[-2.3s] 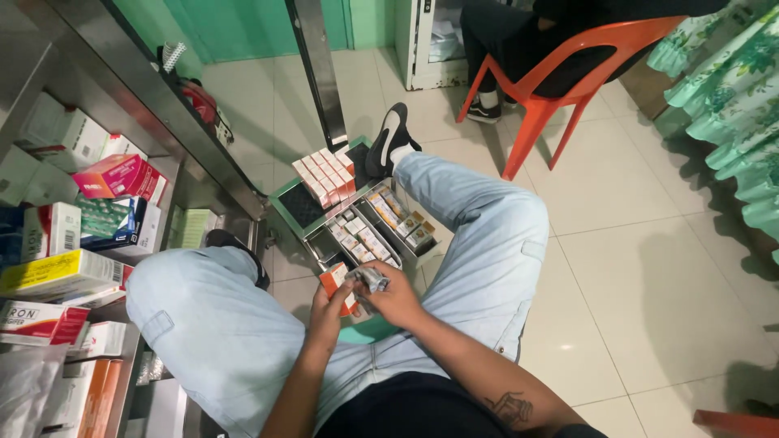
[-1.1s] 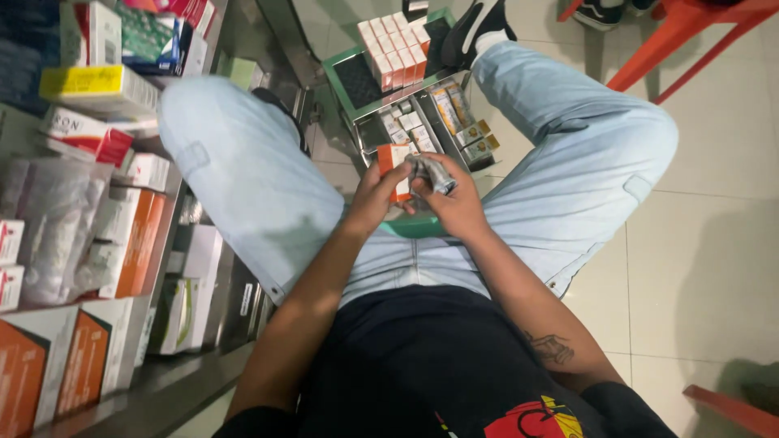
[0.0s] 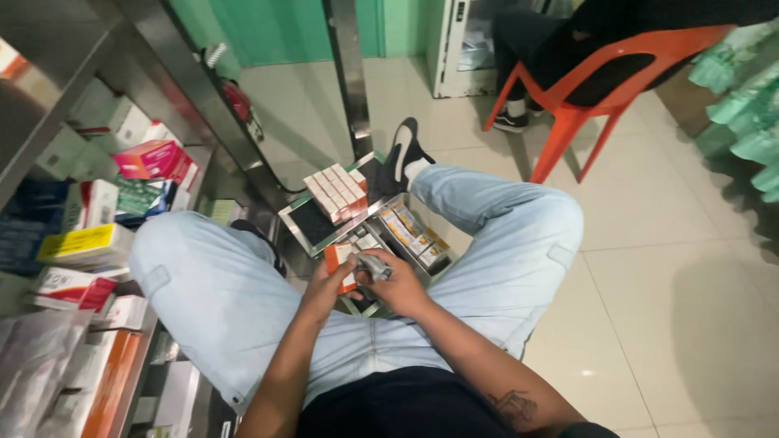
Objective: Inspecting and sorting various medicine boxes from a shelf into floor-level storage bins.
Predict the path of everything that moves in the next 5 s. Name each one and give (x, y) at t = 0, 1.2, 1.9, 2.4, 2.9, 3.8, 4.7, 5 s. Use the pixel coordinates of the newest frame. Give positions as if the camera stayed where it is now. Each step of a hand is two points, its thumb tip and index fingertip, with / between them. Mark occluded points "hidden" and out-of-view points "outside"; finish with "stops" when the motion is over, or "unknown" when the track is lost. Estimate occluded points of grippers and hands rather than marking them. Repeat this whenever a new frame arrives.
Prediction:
orange and white medicine box: (341, 266) (351, 279) (342, 273) (346, 273) (345, 276) (360, 272) (349, 262) (345, 264)
crumpled grey cloth: (374, 265) (372, 251) (364, 262) (362, 280) (363, 280) (373, 272) (371, 275) (355, 302)
left hand: (355, 259)/(352, 257) (356, 266)/(359, 266) (327, 252)/(357, 264) (334, 259)/(354, 257) (333, 258)/(354, 260) (344, 256)/(364, 256) (336, 241)/(364, 250) (334, 245)/(357, 253)
right hand: (351, 275)/(356, 253) (355, 261)/(355, 239) (347, 262)/(349, 246) (343, 279)/(342, 266) (347, 283)/(346, 266) (353, 271)/(352, 258) (352, 273)/(359, 259) (337, 301)/(339, 285)

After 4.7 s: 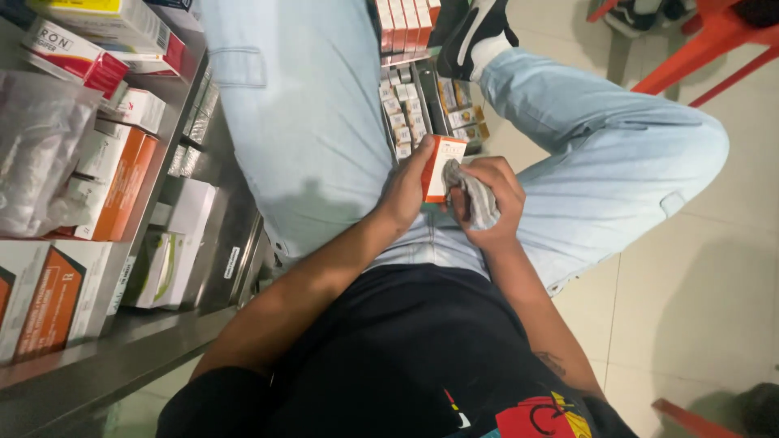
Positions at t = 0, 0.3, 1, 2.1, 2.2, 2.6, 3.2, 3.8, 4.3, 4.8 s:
crumpled grey cloth: (475, 196) (443, 221) (476, 191) (457, 212) (486, 187) (480, 195) (461, 208) (459, 215) (471, 205) (469, 212)
left hand: (444, 137)/(461, 157) (430, 139)/(446, 156) (433, 148)/(448, 171) (434, 155)/(448, 164) (439, 165)/(448, 165) (446, 182)/(457, 144) (433, 183)/(454, 144) stops
right hand: (453, 186)/(463, 169) (422, 213)/(429, 195) (457, 176)/(465, 162) (442, 200)/(442, 188) (465, 174)/(477, 162) (458, 183)/(473, 167) (437, 194)/(449, 177) (436, 203)/(443, 188) (446, 189)/(453, 177) (443, 197)/(452, 183)

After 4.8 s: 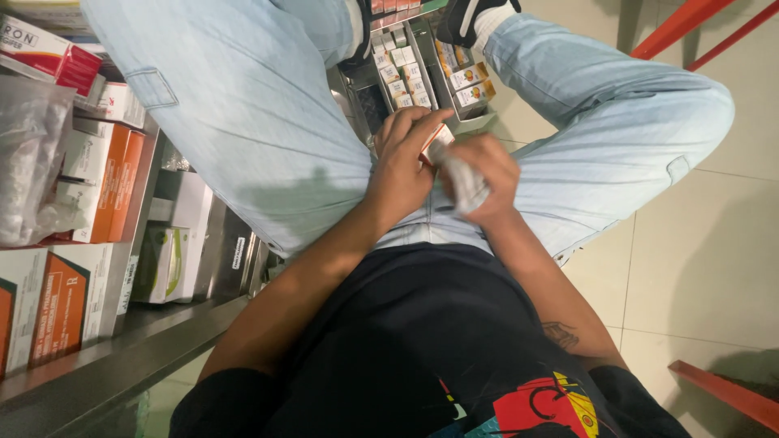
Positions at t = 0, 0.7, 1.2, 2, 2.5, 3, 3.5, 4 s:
orange and white medicine box: (437, 142) (437, 141) (436, 142) (435, 142) (425, 123) (426, 126) (432, 128) (437, 124)
crumpled grey cloth: (464, 181) (463, 181) (472, 166) (481, 147) (494, 138) (486, 151) (488, 153) (489, 163)
left hand: (432, 159)/(450, 113) (430, 159)/(450, 114) (432, 159)/(450, 113) (438, 151)/(449, 111) (425, 120)/(402, 84) (428, 122)/(412, 91) (434, 132)/(394, 85) (456, 157)/(421, 93)
right hand: (436, 168)/(445, 152) (435, 166)/(442, 151) (447, 153)/(451, 141) (459, 138)/(468, 122) (473, 127)/(481, 117) (464, 141)/(472, 125) (462, 144)/(470, 131) (464, 152)/(471, 135)

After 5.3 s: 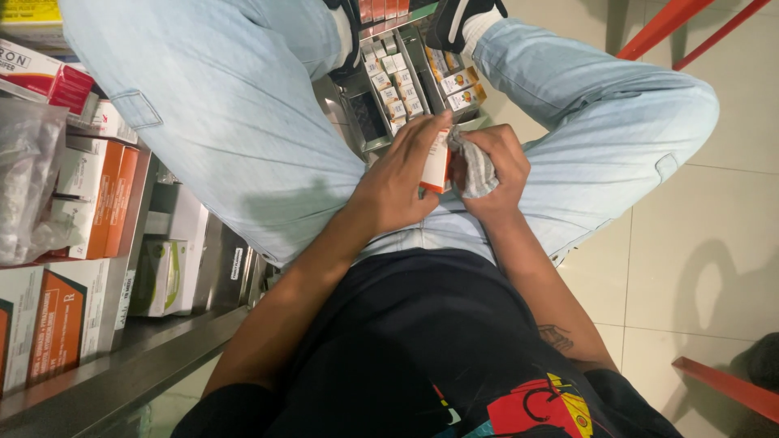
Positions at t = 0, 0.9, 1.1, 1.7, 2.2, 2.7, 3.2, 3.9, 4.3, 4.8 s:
orange and white medicine box: (437, 158) (432, 134) (432, 139) (438, 150) (440, 149) (437, 152) (436, 155) (433, 145) (436, 144) (428, 141)
crumpled grey cloth: (475, 168) (469, 191) (466, 188) (476, 161) (481, 160) (479, 155) (475, 153) (469, 156) (467, 162) (457, 155)
left hand: (429, 188)/(448, 112) (433, 178)/(420, 89) (431, 178)/(431, 95) (435, 180)/(451, 111) (434, 184)/(456, 118) (431, 182)/(456, 127) (428, 185)/(458, 134) (424, 177)/(448, 119) (427, 185)/(457, 127) (420, 171)/(439, 111)
right hand: (455, 150)/(461, 137) (443, 175)/(446, 160) (441, 172)/(444, 157) (454, 146)/(461, 130) (450, 150)/(461, 128) (451, 150)/(456, 140) (447, 154)/(451, 150) (440, 154)/(443, 145) (439, 162)/(445, 161) (437, 161)/(434, 148)

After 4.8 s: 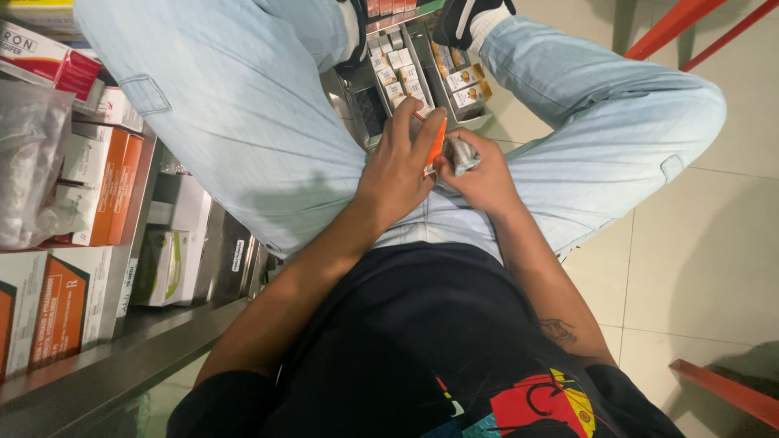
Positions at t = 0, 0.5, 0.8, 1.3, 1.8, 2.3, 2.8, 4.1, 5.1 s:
orange and white medicine box: (432, 141) (441, 141) (433, 137) (443, 138) (444, 164) (444, 180) (431, 161) (413, 168) (415, 169)
crumpled grey cloth: (461, 155) (462, 162) (468, 160) (469, 164) (523, 103) outside hidden hidden outside
left hand: (425, 170)/(443, 111) (432, 172)/(454, 115) (431, 162)/(436, 97) (432, 169)/(453, 110) (459, 193)/(443, 123) (458, 210)/(443, 149) (454, 184)/(438, 133) (391, 151)/(445, 134) (405, 170)/(425, 134)
right hand: (441, 161)/(438, 147) (438, 167)/(446, 160) (442, 160)/(442, 151) (441, 167)/(451, 162) (498, 96)/(501, 95) outside unknown

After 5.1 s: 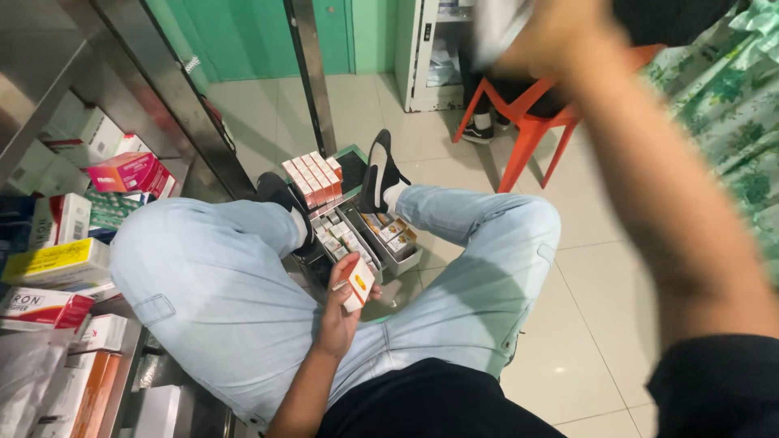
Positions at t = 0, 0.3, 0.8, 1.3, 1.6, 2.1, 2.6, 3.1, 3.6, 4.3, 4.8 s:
orange and white medicine box: (357, 285) (339, 285) (348, 283) (351, 286) (349, 287) (348, 294) (359, 297) (362, 294) (351, 292) (341, 296) (347, 288)
crumpled grey cloth: (499, 27) (373, 256) (377, 312) (383, 290) (379, 295) (379, 295) (387, 282) (387, 322) (375, 313) (406, 191) hidden
left hand: (347, 287)/(357, 257) (308, 278)/(338, 251) (338, 271)/(348, 256) (348, 274)/(356, 260) (344, 274)/(352, 262) (344, 280)/(359, 266) (355, 288)/(367, 266) (352, 285)/(366, 272) (343, 287)/(357, 274) (329, 288)/(346, 270) (336, 287)/(352, 267)
right hand: (471, 71)/(472, 37) (358, 273)/(357, 238) (365, 316)/(359, 293) (366, 291)/(365, 277) (367, 299)/(363, 281) (367, 299)/(362, 280) (378, 282)/(372, 264) (371, 328)/(367, 300) (358, 321)/(354, 291) (413, 198)/(404, 182) unknown

